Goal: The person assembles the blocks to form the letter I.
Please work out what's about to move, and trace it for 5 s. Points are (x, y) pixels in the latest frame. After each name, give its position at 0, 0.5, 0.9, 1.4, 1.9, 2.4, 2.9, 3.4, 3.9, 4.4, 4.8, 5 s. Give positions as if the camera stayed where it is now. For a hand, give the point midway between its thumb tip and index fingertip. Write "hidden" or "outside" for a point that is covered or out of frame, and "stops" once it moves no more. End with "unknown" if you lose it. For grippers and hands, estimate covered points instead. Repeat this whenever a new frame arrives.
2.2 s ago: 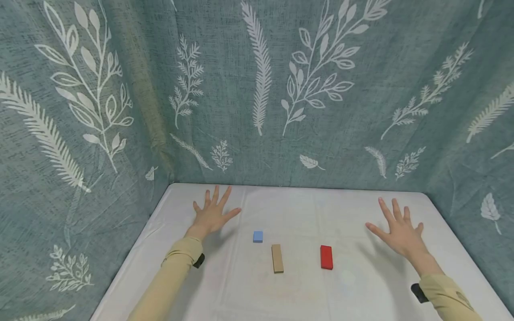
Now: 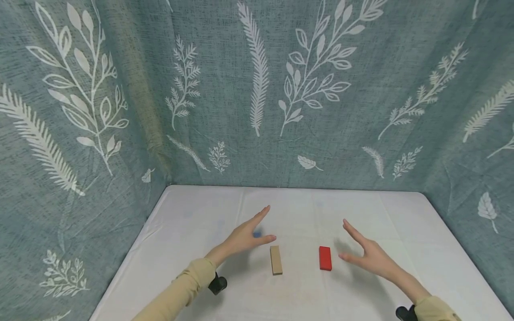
red rectangular block: (325, 258) (325, 258) (325, 258) (325, 258) (325, 258) (325, 258) (325, 258) (325, 258) (325, 247) (321, 248) (318, 254) (316, 257)
left hand: (262, 219) (266, 234) (266, 247) (265, 252) stops
right hand: (328, 234) (323, 242) (320, 248) (316, 251) (316, 253) (316, 254) (316, 255) (316, 255) (316, 246) (312, 246) (309, 251) (306, 255)

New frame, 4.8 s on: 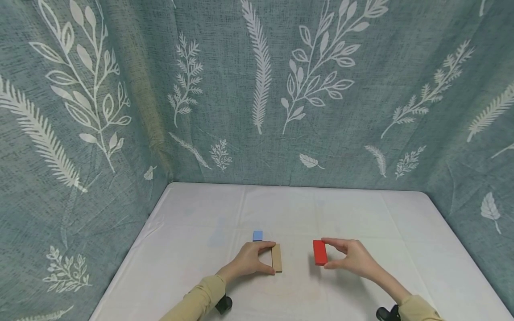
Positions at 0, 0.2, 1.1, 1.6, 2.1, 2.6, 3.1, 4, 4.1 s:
red rectangular block: (320, 252) (317, 256) (310, 272) (308, 274) stops
right hand: (310, 250) (308, 253) (300, 267) stops

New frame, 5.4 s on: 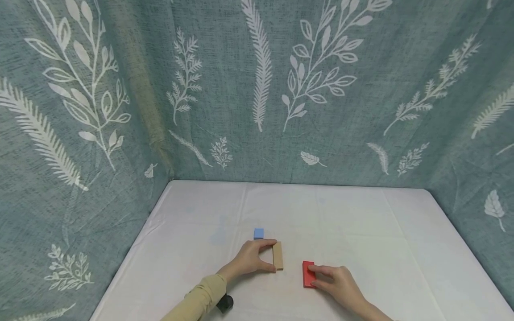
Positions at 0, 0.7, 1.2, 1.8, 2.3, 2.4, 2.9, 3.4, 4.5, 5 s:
long natural wood block: (278, 256) (277, 256) (280, 245) (280, 236) (283, 226) (284, 224) (293, 219) (300, 217) (307, 228) (307, 235)

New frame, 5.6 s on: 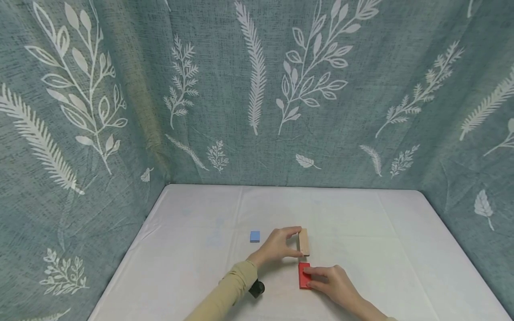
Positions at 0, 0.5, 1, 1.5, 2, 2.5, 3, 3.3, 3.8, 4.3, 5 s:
right hand: (293, 274) (294, 274) (294, 274) (293, 274) (293, 274) (292, 274) (292, 274) (292, 274) (293, 274) (293, 274) (292, 261)

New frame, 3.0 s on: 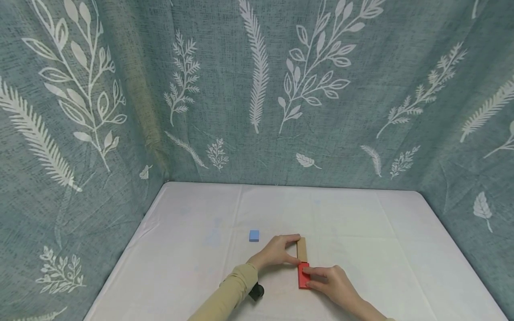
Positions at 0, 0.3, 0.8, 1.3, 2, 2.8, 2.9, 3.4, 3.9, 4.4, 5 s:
right hand: (292, 274) (292, 274) (293, 273) (293, 274) (291, 260) stops

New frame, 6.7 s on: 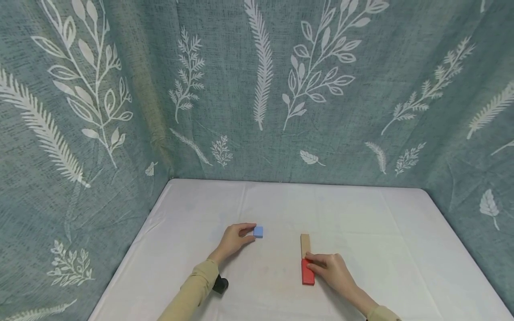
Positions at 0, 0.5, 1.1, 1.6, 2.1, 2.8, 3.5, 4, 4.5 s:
small blue square block: (258, 232) (258, 232) (258, 232) (263, 229) (266, 217) (272, 204) (292, 207) (297, 209) (302, 213)
left hand: (246, 229) (246, 229) (246, 229) (249, 225) (253, 214) (260, 201) (279, 204) (284, 206) (289, 210)

